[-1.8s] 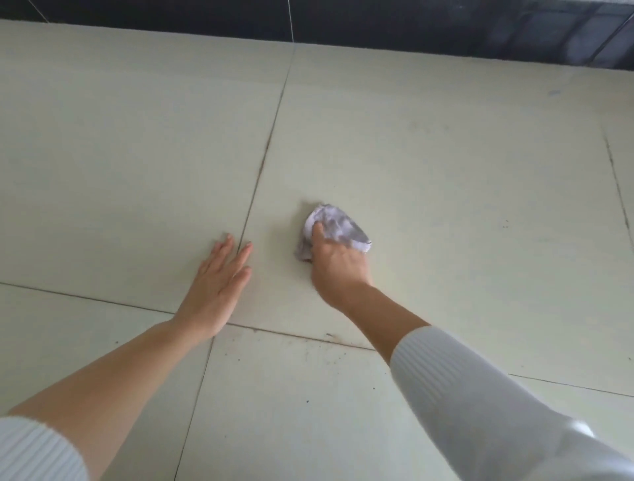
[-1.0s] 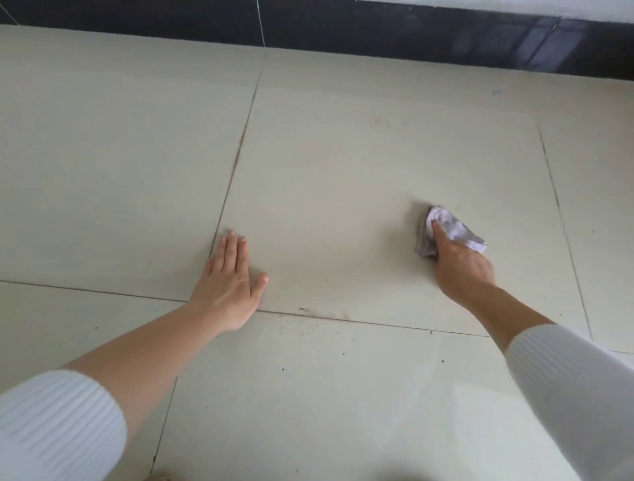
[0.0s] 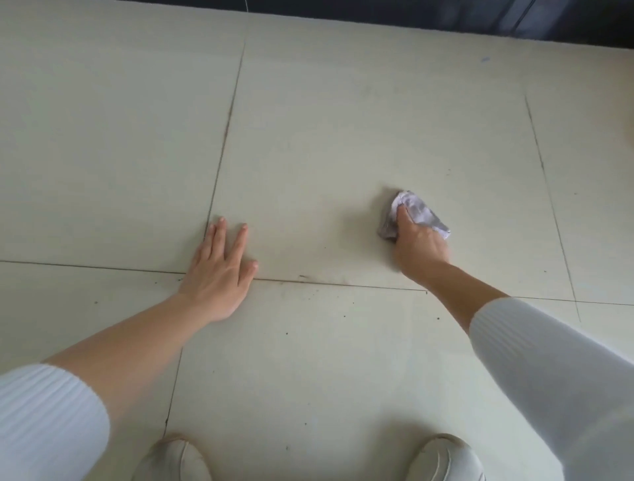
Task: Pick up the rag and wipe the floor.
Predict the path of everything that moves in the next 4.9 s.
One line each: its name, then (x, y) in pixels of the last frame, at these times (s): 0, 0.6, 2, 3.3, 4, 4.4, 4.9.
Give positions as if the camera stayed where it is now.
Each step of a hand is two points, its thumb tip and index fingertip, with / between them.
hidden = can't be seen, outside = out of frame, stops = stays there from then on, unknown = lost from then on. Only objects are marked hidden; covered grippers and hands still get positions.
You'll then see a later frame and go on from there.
light purple rag: (413, 217) (304, 261) (374, 205) (179, 305) (186, 231) (268, 104) (288, 50)
left hand: (253, 259)/(240, 223) (227, 273)/(218, 236) (222, 249)/(210, 218) (127, 191)/(128, 170) (141, 196)/(135, 174) (132, 136)/(122, 121) (129, 131)/(116, 115)
right hand: (412, 237)/(402, 199) (326, 285)/(284, 258) (373, 219)/(365, 185) (193, 317)/(180, 311) (210, 273)/(175, 236) (273, 123)/(259, 94) (285, 63)/(278, 40)

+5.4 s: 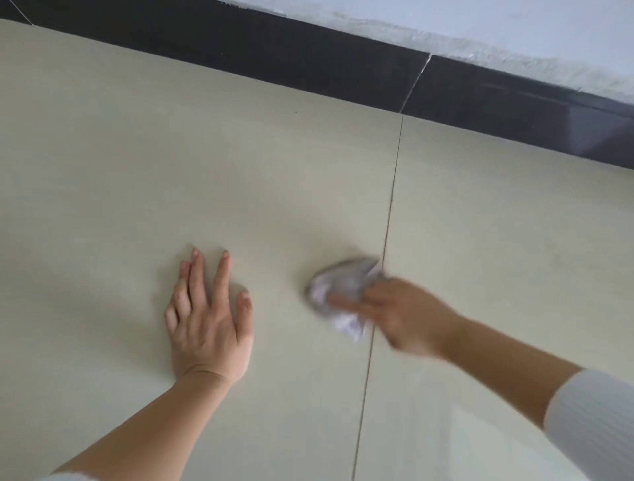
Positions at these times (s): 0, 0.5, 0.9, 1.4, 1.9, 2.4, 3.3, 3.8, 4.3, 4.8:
light purple rag: (344, 292) (360, 165) (294, 296) (356, 197) (262, 427) (314, 195) (284, 146) (263, 188) (179, 323) (319, 288)
left hand: (241, 295)/(221, 258) (242, 293)/(222, 257) (235, 292)/(222, 256) (236, 291)/(225, 255) (144, 303)/(139, 261) (103, 303)/(99, 265) (106, 305)/(103, 266) (107, 307)/(103, 266) (107, 304)/(102, 264) (108, 298)/(100, 261)
right hand: (382, 316)/(332, 290) (355, 185)/(342, 146) (316, 346)/(275, 306) (352, 217)/(334, 176) outside/(240, 449) (310, 214)/(293, 177) (286, 170)/(277, 133) (273, 211)/(243, 191) (200, 350)/(147, 326) (316, 315)/(304, 265)

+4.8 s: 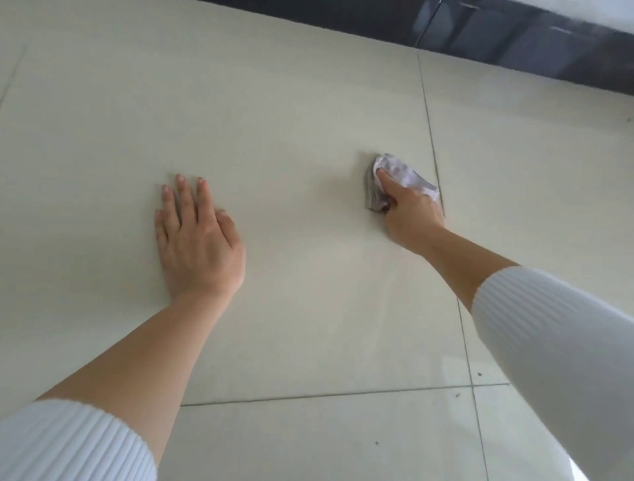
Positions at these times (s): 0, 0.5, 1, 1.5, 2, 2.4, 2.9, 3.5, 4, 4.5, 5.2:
light purple rag: (398, 182) (321, 405) (426, 277) (432, 423) (464, 391) outside (414, 404) outside outside outside outside
left hand: (214, 214)/(195, 183) (231, 257)/(212, 217) (235, 300)/(212, 252) (238, 368)/(214, 317) outside/(203, 423) outside/(143, 427) outside/(132, 437) outside/(92, 418) outside/(110, 419) outside/(152, 427) outside/(153, 423)
right hand: (400, 205)/(379, 168) (341, 445)/(286, 400) (431, 294)/(405, 256) (436, 452)/(404, 409) (459, 420)/(442, 360) outside (408, 434)/(384, 373) outside outside outside outside

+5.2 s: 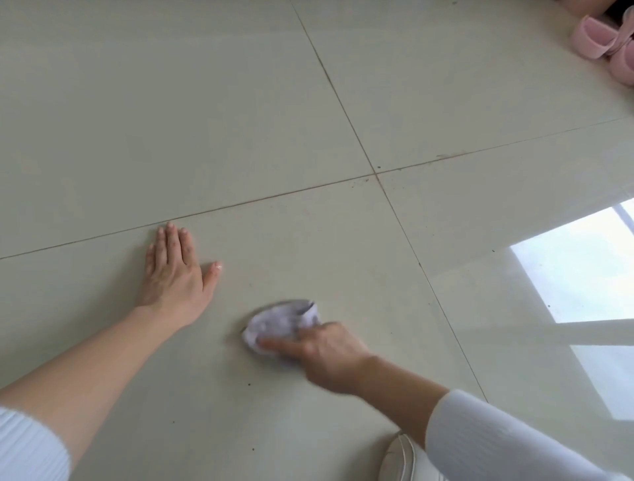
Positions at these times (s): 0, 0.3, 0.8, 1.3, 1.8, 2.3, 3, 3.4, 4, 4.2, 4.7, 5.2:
light purple rag: (279, 327) (407, 265) (275, 353) (308, 225) (264, 230) (180, 230) (217, 153) (148, 201) (153, 135) (118, 187) (188, 74) (139, 80)
left hand: (213, 264)/(176, 231) (213, 262)/(176, 230) (212, 262)/(179, 229) (141, 287)/(103, 260) (104, 265)/(65, 244) (98, 263)/(65, 240) (66, 224)/(27, 205) (49, 208)/(21, 188) (31, 170)/outside stops
right hand: (300, 351)/(259, 332) (409, 285)/(383, 256) (302, 384)/(253, 365) (308, 244)/(291, 216) (275, 248)/(244, 216) (185, 251)/(161, 215) (214, 170)/(207, 145) (159, 217)/(144, 200) (159, 156)/(143, 129) (144, 208)/(114, 189) (184, 84)/(184, 67) (153, 92)/(136, 72)

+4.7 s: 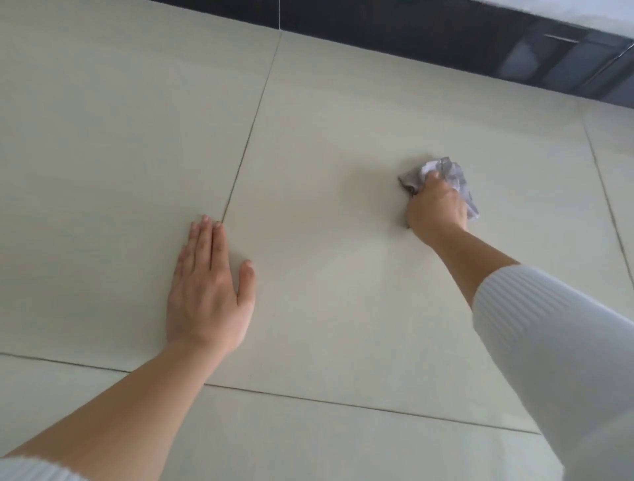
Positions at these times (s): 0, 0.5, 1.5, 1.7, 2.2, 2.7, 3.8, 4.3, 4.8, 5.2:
light purple rag: (440, 184) (386, 178) (275, 167) (276, 238) (257, 454) (239, 335) outside outside outside outside
left hand: (245, 261)/(212, 222) (244, 261)/(212, 225) (246, 266)/(215, 230) (233, 258)/(217, 230) (223, 254)/(217, 225) (160, 340)/(181, 300) outside/(149, 435) outside/(149, 437) outside/(150, 436) outside/(147, 460)
right hand: (431, 196)/(435, 171) (397, 198)/(387, 167) (277, 176)/(259, 166) (283, 254)/(254, 237) outside/(240, 479) (243, 353)/(210, 330) outside outside outside outside

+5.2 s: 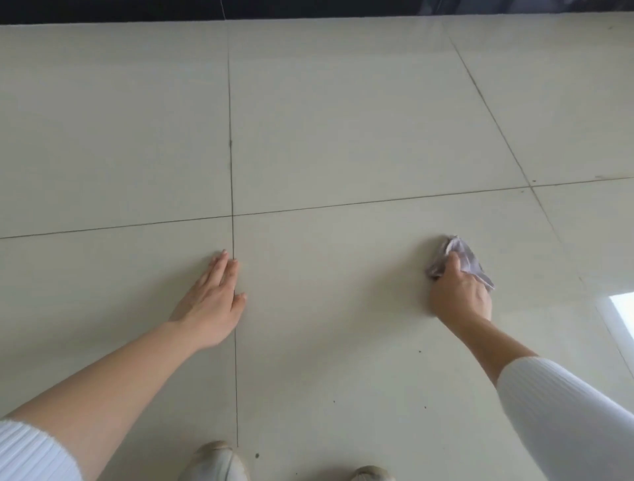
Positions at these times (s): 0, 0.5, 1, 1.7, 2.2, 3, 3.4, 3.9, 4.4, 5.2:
light purple rag: (460, 264) (230, 292) (248, 198) (229, 156) (194, 145) (223, 91) (120, 132) (186, 72) (113, 121) (69, 173)
left hand: (243, 285)/(232, 252) (187, 298)/(179, 264) (127, 282)/(121, 251) (82, 217)/(78, 195) (79, 185)/(68, 169) (80, 187)/(69, 170) (80, 186)/(70, 170) (80, 188)/(70, 171) (82, 191)/(75, 174) outside
right hand: (453, 281)/(454, 252) (248, 331)/(233, 305) (242, 214)/(239, 188) (226, 168)/(227, 147) (192, 156)/(184, 135) (221, 100)/(223, 83) (117, 144)/(109, 132) (180, 76)/(190, 76) (114, 125)/(95, 116) (70, 187)/(53, 164)

